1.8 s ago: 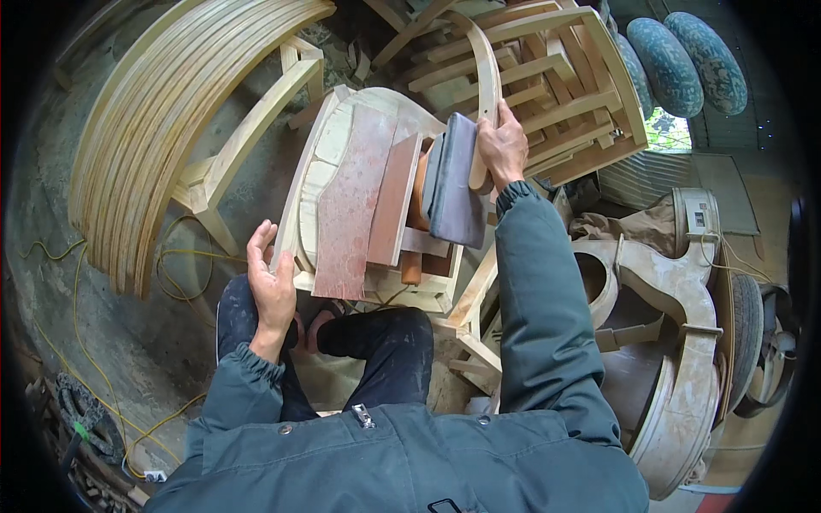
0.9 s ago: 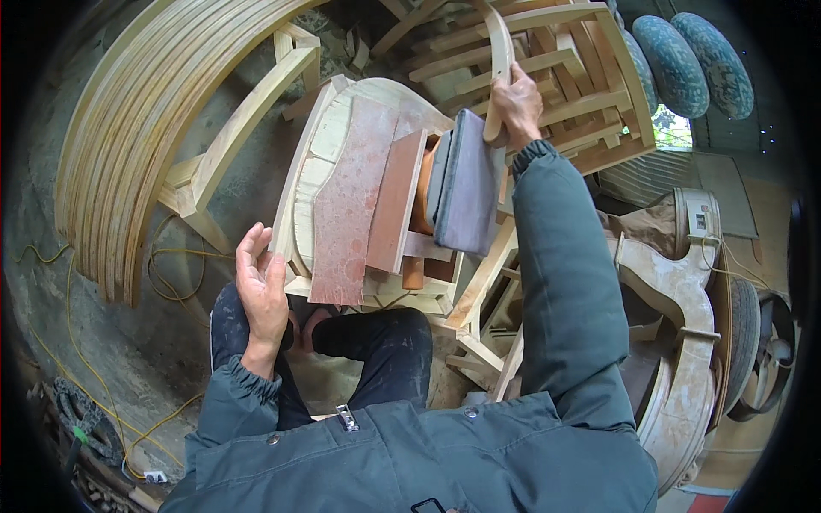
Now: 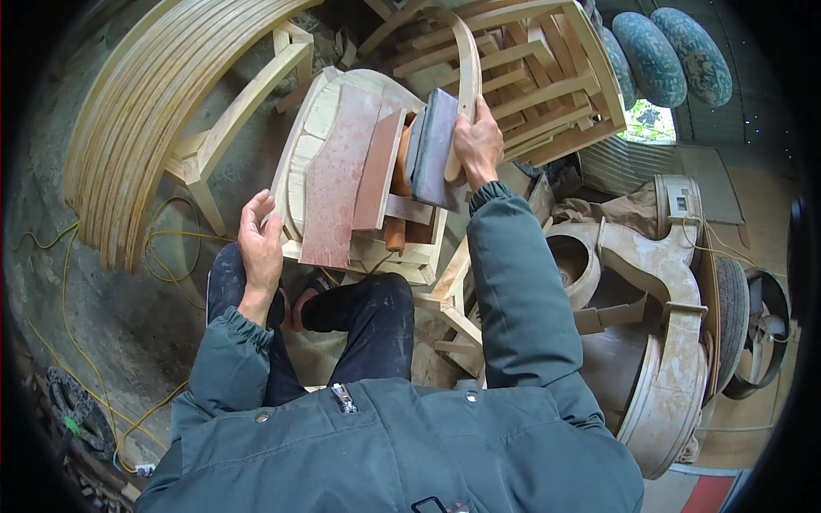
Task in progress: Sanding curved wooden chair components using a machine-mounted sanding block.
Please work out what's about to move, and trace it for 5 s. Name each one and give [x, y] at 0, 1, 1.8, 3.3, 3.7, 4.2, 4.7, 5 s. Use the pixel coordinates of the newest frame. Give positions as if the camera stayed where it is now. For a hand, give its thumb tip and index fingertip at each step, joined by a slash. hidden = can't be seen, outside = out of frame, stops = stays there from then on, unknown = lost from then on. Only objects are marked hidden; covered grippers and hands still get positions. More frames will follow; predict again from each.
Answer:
curved wooden chair rail: [470, 62] [476, 160] [458, 173] [411, 330] [432, 261] [425, 282] [417, 335] [429, 262]
left hand: [277, 217]/[269, 194] [381, 232]/[397, 205] [468, 151]/[482, 112] [440, 257]/[448, 215] [456, 138]/[463, 102] [440, 164]/[451, 125] [432, 266]/[446, 223] [440, 151]/[449, 110]
right hand: [464, 118]/[480, 99] [427, 290]/[454, 267] [423, 282]/[450, 260] [431, 453]/[444, 435] [443, 395]/[459, 364] [431, 412]/[449, 385] [440, 459]/[449, 437] [446, 398]/[459, 366]

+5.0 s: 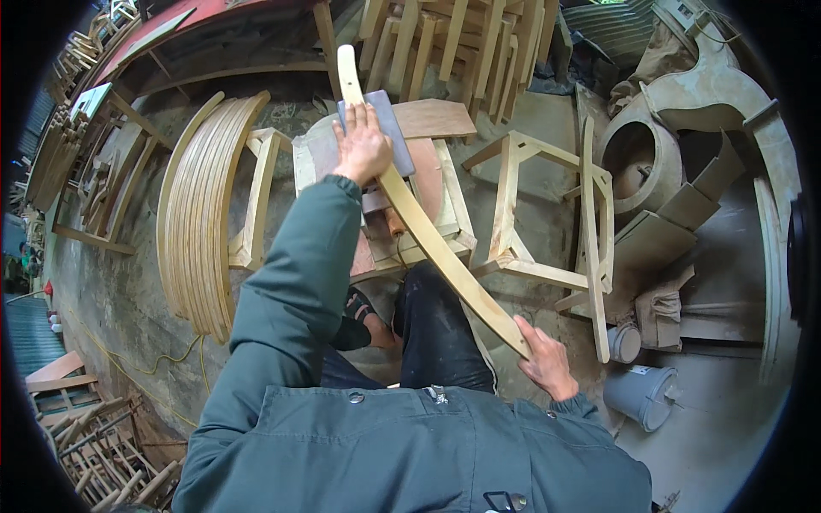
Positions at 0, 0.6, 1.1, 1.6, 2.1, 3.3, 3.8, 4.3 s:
curved wooden chair rail: [421, 228] [421, 232] [452, 323] [436, 294] [403, 186] [448, 198] [487, 257] [481, 232]
left hand: [382, 138]/[365, 106] [385, 139]/[371, 107] [437, 263]/[415, 222] [405, 208]/[381, 171] [402, 173]/[378, 136] [430, 138]/[399, 105] [442, 168]/[407, 135] [449, 162]/[415, 129]
right hand: [525, 357]/[518, 317] [518, 362]/[514, 325] [543, 450]/[543, 425] [527, 413]/[528, 387] [466, 301]/[466, 257] [496, 344]/[494, 337] [536, 438]/[536, 430] [533, 428]/[533, 420]

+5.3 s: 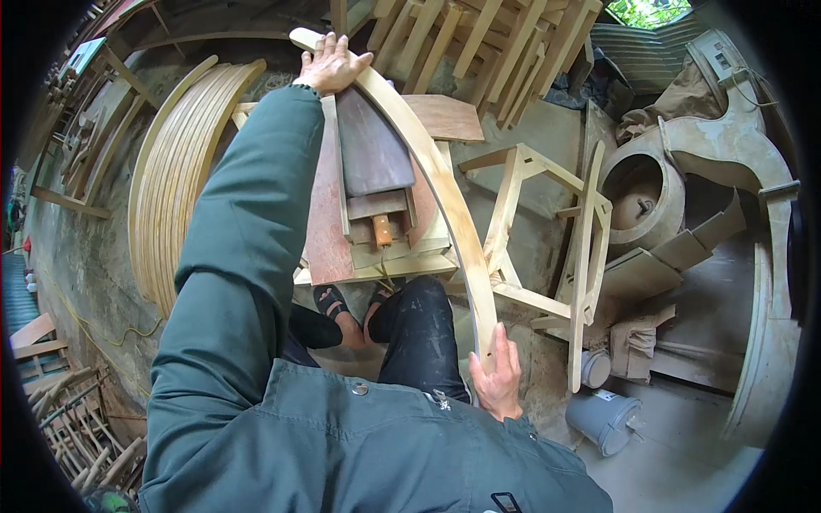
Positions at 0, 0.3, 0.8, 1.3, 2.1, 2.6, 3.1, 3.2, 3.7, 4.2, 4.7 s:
curved wooden chair rail: [432, 160] [424, 170] [472, 293] [470, 260] [410, 159] [379, 125] [380, 122] [376, 118] [352, 84] [343, 63] [334, 36]
left hand: [369, 58]/[342, 36] [358, 62]/[331, 40] [432, 193]/[398, 149] [439, 171]/[406, 129] [345, 60]/[318, 40] [367, 78]/[336, 48] [380, 87]/[352, 55] [372, 77]/[345, 48] [351, 56]/[326, 32] [262, 202]/[232, 185] [272, 268]/[245, 247]
right hand: [474, 359]/[501, 324] [469, 364]/[496, 326] [491, 466]/[521, 446] [491, 448]/[517, 425] [470, 347]/[492, 315] [424, 265]/[445, 225] [422, 306]/[447, 272] [424, 288]/[446, 254] [398, 199]/[413, 163] [380, 129]/[394, 101] [371, 87]/[381, 65]

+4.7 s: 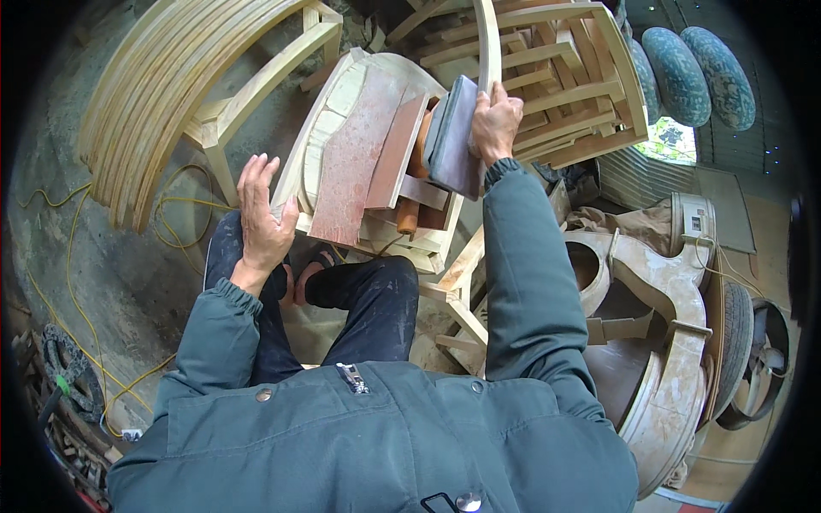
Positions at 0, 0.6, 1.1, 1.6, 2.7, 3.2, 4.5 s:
curved wooden chair rail: [489, 32] [493, 57] [493, 42] [505, 89] [464, 295] [386, 380] [441, 275]
left hand: [288, 198]/[274, 159] [286, 198]/[269, 158] [298, 196]/[288, 159] [486, 102]/[497, 64] [472, 209]/[471, 158] [183, 190]/[293, 248] [477, 216]/[480, 165]
right hand: [482, 95]/[498, 83] [482, 169]/[500, 149] [482, 101]/[497, 89] [456, 226]/[484, 196] [416, 442]/[429, 422] [482, 399]/[493, 390] [410, 407]/[419, 400]

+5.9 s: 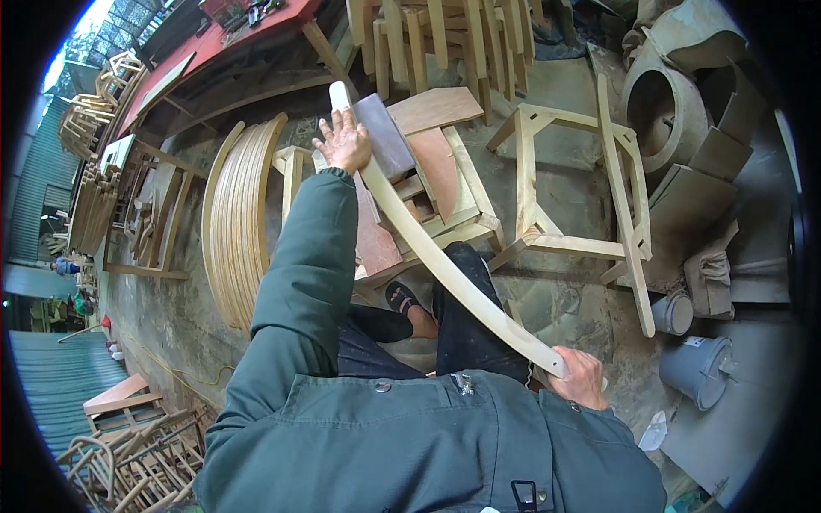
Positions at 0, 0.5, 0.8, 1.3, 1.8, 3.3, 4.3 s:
curved wooden chair rail: [421, 244] [446, 277] [430, 250] [445, 275] [419, 234] [431, 199] [378, 135]
left hand: [362, 128]/[344, 110] [400, 174]/[375, 149] [367, 139]/[348, 118] [387, 157]/[366, 133] [352, 113]/[336, 95] [391, 142]/[370, 119] [357, 81]/[339, 69]
right hand: [555, 370]/[558, 351] [579, 411]/[582, 399] [566, 376]/[570, 357] [573, 409]/[588, 383] [574, 373]/[571, 347] [529, 335]/[525, 316] [470, 256]/[458, 224]

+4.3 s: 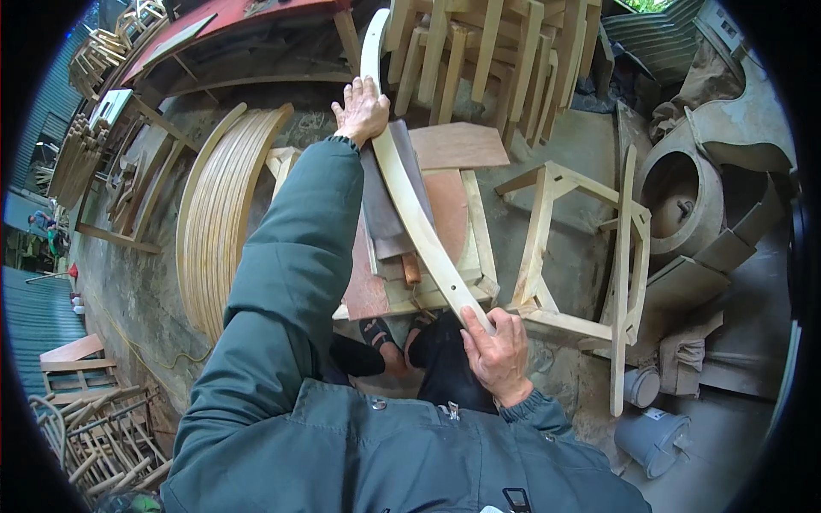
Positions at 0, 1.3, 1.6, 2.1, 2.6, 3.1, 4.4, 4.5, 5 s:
curved wooden chair rail: [395, 177] [377, 113] [370, 149] [343, 109] [351, 85] [347, 77] [464, 194] [494, 307] [516, 341]
left hand: [383, 100]/[366, 79] [386, 93]/[364, 70] [383, 125]/[357, 97] [309, 246]/[280, 225] [303, 347]/[275, 329] [303, 341]/[274, 325] [323, 366]/[311, 354] [338, 384]/[328, 367] [444, 287]/[443, 238]
right hand: [467, 338]/[465, 308] [414, 213]/[413, 188] [407, 265]/[404, 236] [403, 215]/[397, 191] [405, 166]/[402, 143] [400, 159]/[396, 137] [565, 391]/[606, 409] [600, 392]/[636, 410] [543, 461]/[572, 438]

